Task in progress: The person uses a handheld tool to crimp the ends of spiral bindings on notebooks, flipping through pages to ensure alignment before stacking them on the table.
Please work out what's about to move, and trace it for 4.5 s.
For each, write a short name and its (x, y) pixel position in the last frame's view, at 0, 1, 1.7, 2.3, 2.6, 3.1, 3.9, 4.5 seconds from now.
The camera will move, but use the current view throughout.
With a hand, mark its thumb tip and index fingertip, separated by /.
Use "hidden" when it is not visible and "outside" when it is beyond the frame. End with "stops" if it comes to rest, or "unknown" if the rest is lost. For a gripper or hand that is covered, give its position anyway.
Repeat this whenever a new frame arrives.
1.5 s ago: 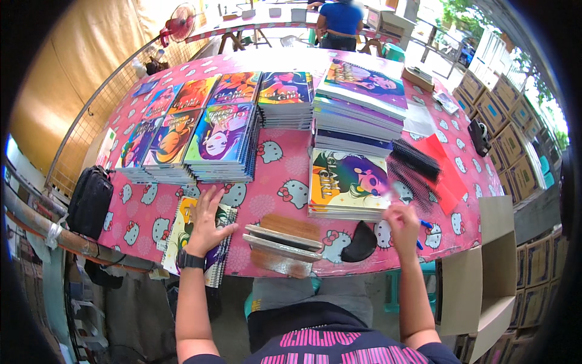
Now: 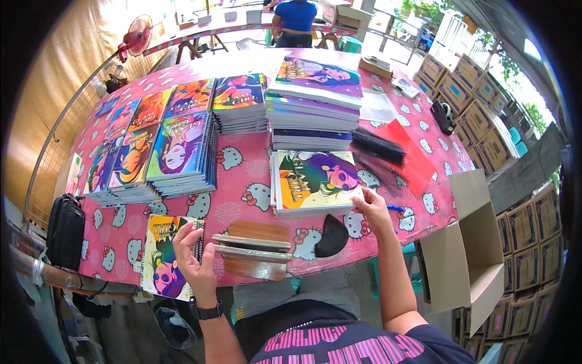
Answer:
Glam Girl notebook: (319, 179) (317, 184) (320, 188) (270, 227) (258, 239) (246, 244) (243, 243) (236, 243)
left hand: (211, 245)/(201, 232) (228, 241)/(221, 226) (230, 244)/(221, 230) (223, 240)/(212, 221) (215, 245)/(206, 230) (203, 226)/(197, 217) (306, 253)/(296, 232) (300, 255)/(300, 240)
right hand: (355, 194)/(353, 189) (356, 193)/(365, 192) (358, 196)/(362, 195) (308, 253)/(308, 239) (298, 261)/(294, 250) (375, 176)/(378, 168) (330, 243)/(320, 227) (317, 258)/(305, 245)

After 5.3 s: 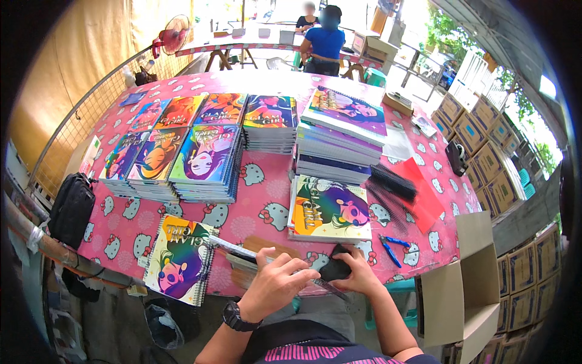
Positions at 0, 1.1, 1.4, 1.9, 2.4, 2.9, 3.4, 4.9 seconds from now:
Glam Girl notebook: (250, 257) (252, 255) (265, 263) (260, 257) (266, 262) (273, 260) (274, 259) (174, 258)
black handheld pad tool: (336, 265) (317, 257) (317, 259) (294, 261) (274, 246) (255, 234) (271, 218) (319, 219)
black spiral coil: (331, 288) (323, 280) (329, 282) (329, 278) (318, 272) (282, 259) (275, 255) (203, 266)
left hand: (311, 283)/(314, 274) (297, 277)/(289, 247) (285, 273)/(273, 241) (256, 260)/(212, 228) (253, 255)/(220, 229) (248, 251)/(225, 229) (244, 248)/(227, 227) (139, 271)/(130, 266)
right hand: (333, 285)/(336, 255) (318, 275)/(310, 256) (316, 267)/(306, 253) (312, 260)/(294, 249) (295, 248)/(283, 241) (270, 241)/(263, 235) (281, 229)/(281, 209) (313, 240)/(322, 203)

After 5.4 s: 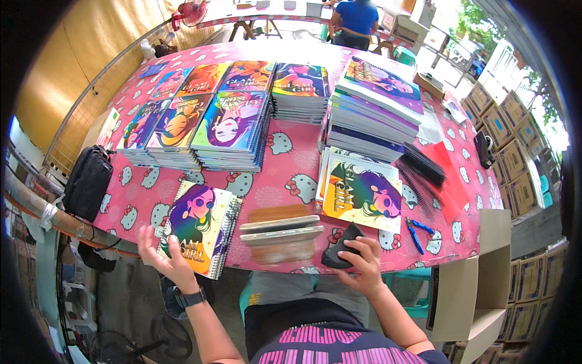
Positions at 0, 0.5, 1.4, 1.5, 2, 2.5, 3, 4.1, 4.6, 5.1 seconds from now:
Glam Girl notebook: (363, 191) (368, 188) (301, 227) (298, 243) (284, 226) (282, 227) (290, 221) (297, 225) (280, 224) (273, 225)
slotted wooden stand: (282, 234) (289, 238) (291, 247) stops
black spiral coil: hidden hidden hidden hidden hidden hidden (414, 177) (340, 222) (347, 242) (344, 252)
left hand: (176, 239)/(152, 229) (274, 237)/(275, 218) (252, 241)/(252, 221) (255, 239)/(256, 224) (230, 225)/(218, 200) (229, 211)/(222, 199) (236, 202)/(235, 188) (319, 233)/(329, 222) (320, 239)/(328, 236) (333, 245)/(332, 238)
right hand: (340, 266)/(344, 250) (355, 214)/(354, 201) (337, 232)/(336, 213) (332, 230)/(331, 217) (332, 231)/(329, 201) (354, 206)/(353, 200) (411, 179)/(413, 176) (339, 223)/(340, 211) (346, 249)/(340, 236) (350, 242)/(354, 220)

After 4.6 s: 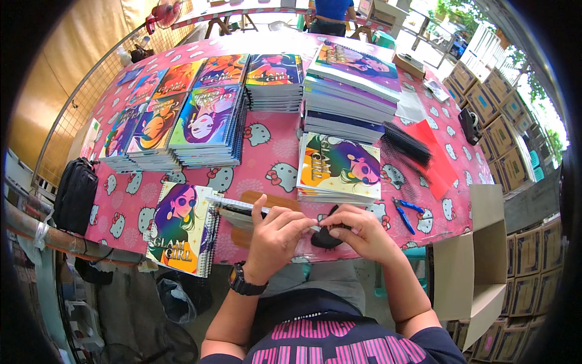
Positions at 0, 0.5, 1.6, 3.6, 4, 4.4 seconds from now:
Glam Girl notebook: (250, 212) (244, 213) (244, 215) (283, 226) (273, 229) (282, 227)
black handheld pad tool: (325, 236) (331, 228) (332, 238) (266, 208) (260, 196) (329, 161)
black spiral coil: (333, 227) (329, 237) (326, 249) (293, 226) (279, 223) (292, 218)
left hand: (304, 226)/(312, 223) (318, 232)/(316, 224) (303, 243)/(297, 203) (234, 205)/(222, 188) (242, 206)/(225, 187) (251, 200)/(242, 183)
right hand: (332, 234)/(324, 222) (337, 227)/(339, 204) (339, 239)/(322, 224) (273, 208)/(268, 198) (267, 198)/(261, 191) (324, 172)/(333, 155)

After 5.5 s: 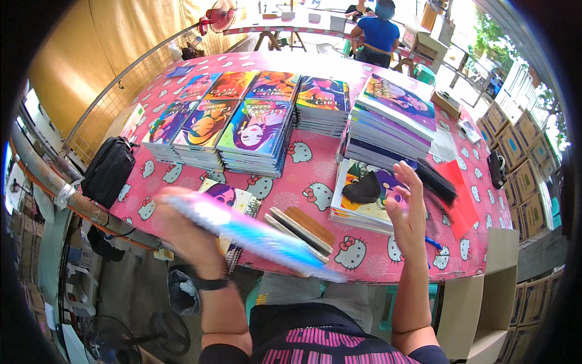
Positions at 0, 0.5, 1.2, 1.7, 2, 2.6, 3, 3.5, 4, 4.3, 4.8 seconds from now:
Glam Girl notebook: (247, 232) (217, 223) stops
Glam Girl notebook: (371, 195) (371, 195) (375, 193) (395, 199) (333, 218) (325, 226) (302, 231) (303, 234) (311, 236) (297, 224) (297, 223)
black handheld pad tool: (362, 188) (367, 193) (371, 248) stops
slotted wooden stand: (300, 235) (300, 235) (302, 238) (313, 247) stops
black spiral coil: (250, 223) (243, 232) stops
black spiral coil: hidden hidden hidden hidden hidden hidden hidden (423, 206) (444, 199) (378, 258) (377, 271)
left hand: (177, 194)/(191, 198) (251, 196)/(244, 186) (285, 242)/(291, 209) (299, 217)/(282, 180) (286, 216)/(276, 194) (279, 219)/(275, 201) (266, 209)/(264, 183) (268, 199)/(268, 205) (274, 198)/(277, 185) (346, 260)/(335, 218) (350, 263)/(349, 246)
right hand: (380, 204)/(404, 164) (363, 216)/(372, 190) (413, 206)/(415, 209) (423, 218)/(429, 213) (373, 240)/(383, 225) (352, 251)/(356, 236) (324, 271)/(339, 235) (416, 208)/(425, 202) (447, 198)/(450, 189) (382, 256)/(378, 240) (368, 268)/(364, 258)

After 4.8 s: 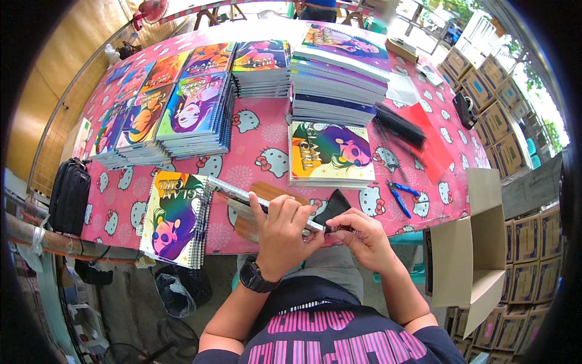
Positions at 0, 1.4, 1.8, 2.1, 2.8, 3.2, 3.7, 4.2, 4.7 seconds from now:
Glam Girl notebook: (250, 199) (242, 198) (266, 212) (265, 210) (275, 206) (292, 209) (291, 208) (306, 213) (307, 225)
black handheld pad tool: (335, 206) (333, 220) (330, 208) (302, 205) (297, 186) (293, 194) (270, 175) (300, 153) (283, 150)
black spiral coil: (350, 233) (333, 233) (342, 234) (333, 233) (329, 224) (312, 221) (294, 207) (311, 208) (301, 195)
left hand: (319, 230)/(312, 211) (297, 225)/(289, 208) (291, 224)/(280, 189) (292, 224)/(272, 179) (266, 205)/(216, 177) (262, 203)/(229, 177) (260, 201)/(231, 175) (268, 197)/(259, 177) (301, 207)/(290, 196)
right hand: (340, 232)/(332, 222) (352, 236)/(324, 218) (326, 218)/(316, 201) (311, 212)/(298, 204) (301, 201)/(293, 191) (319, 194)/(293, 195) (276, 186)/(272, 175) (310, 171)/(312, 148) (296, 205)/(308, 192)

